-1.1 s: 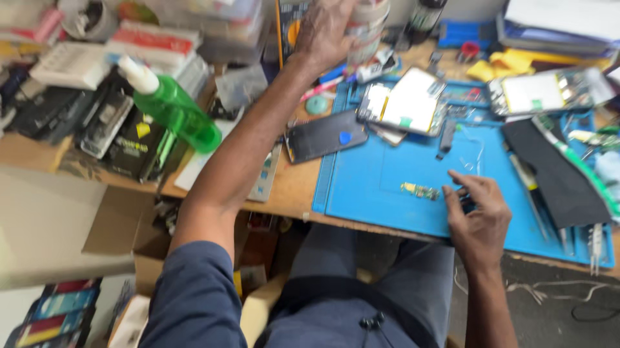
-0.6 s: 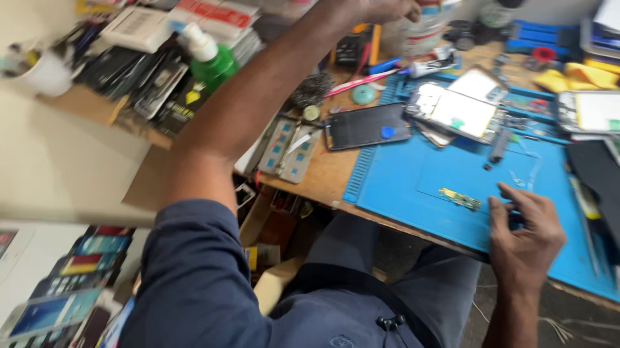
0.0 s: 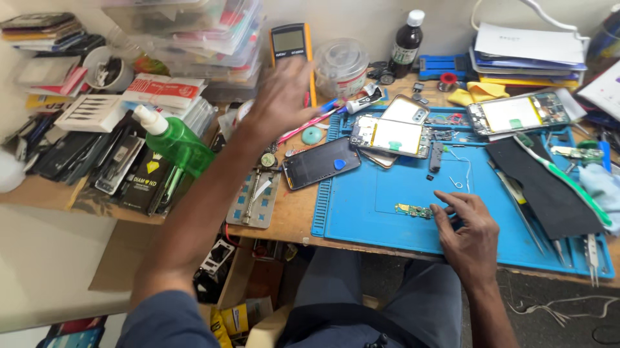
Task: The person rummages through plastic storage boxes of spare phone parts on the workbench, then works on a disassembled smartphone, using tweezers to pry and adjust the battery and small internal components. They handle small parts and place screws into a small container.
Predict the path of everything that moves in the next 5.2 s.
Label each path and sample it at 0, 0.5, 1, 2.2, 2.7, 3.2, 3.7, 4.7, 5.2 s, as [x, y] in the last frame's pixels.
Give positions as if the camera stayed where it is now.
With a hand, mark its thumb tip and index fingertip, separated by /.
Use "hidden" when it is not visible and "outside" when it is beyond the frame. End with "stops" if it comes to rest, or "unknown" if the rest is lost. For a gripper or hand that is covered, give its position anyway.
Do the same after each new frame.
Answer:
round clear plastic tub: [341, 75] [353, 117] [369, 176] [353, 233] [350, 215] [348, 209] stops
round clear plastic lid: [341, 54] [353, 98] [372, 166] [346, 214] [334, 182] [323, 154] [306, 158] stops
clear strip of small components: hidden hidden hidden hidden hidden hidden [318, 166] [350, 145] [314, 156]
right hand: [434, 206]/[436, 188] [455, 203]/[457, 195] [442, 215]/[445, 196] [341, 281]/[417, 208] [348, 263]/[417, 190] [395, 245]/[419, 196] [395, 236]/[401, 207] [360, 170]/[358, 163] [384, 163]/[380, 152]

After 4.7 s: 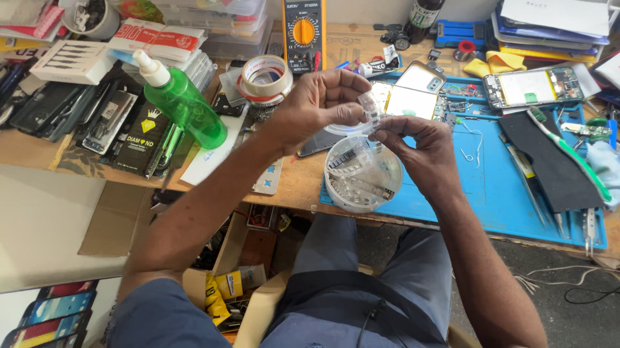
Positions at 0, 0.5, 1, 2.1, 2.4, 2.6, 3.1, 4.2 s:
clear strip of small components: [369, 109] [331, 119] [291, 130] [283, 110] [317, 110] [346, 121] [301, 89] [322, 146]
white strip of small components: hidden hidden hidden [373, 139] [385, 121] [369, 96] hidden [342, 147]
left hand: [359, 114]/[366, 91] [333, 77]/[337, 81] [297, 122]/[308, 112] [305, 119]/[309, 111] [353, 123]/[354, 110] [376, 127]/[378, 108] [316, 97]/[333, 100] [371, 167]/[380, 159]
right hand: [377, 136]/[374, 129] [404, 129]/[402, 117] [352, 165]/[354, 160] [374, 146]/[382, 139] [389, 109]/[393, 109] [377, 112]/[380, 108] [392, 154]/[389, 145] [418, 160]/[422, 166]

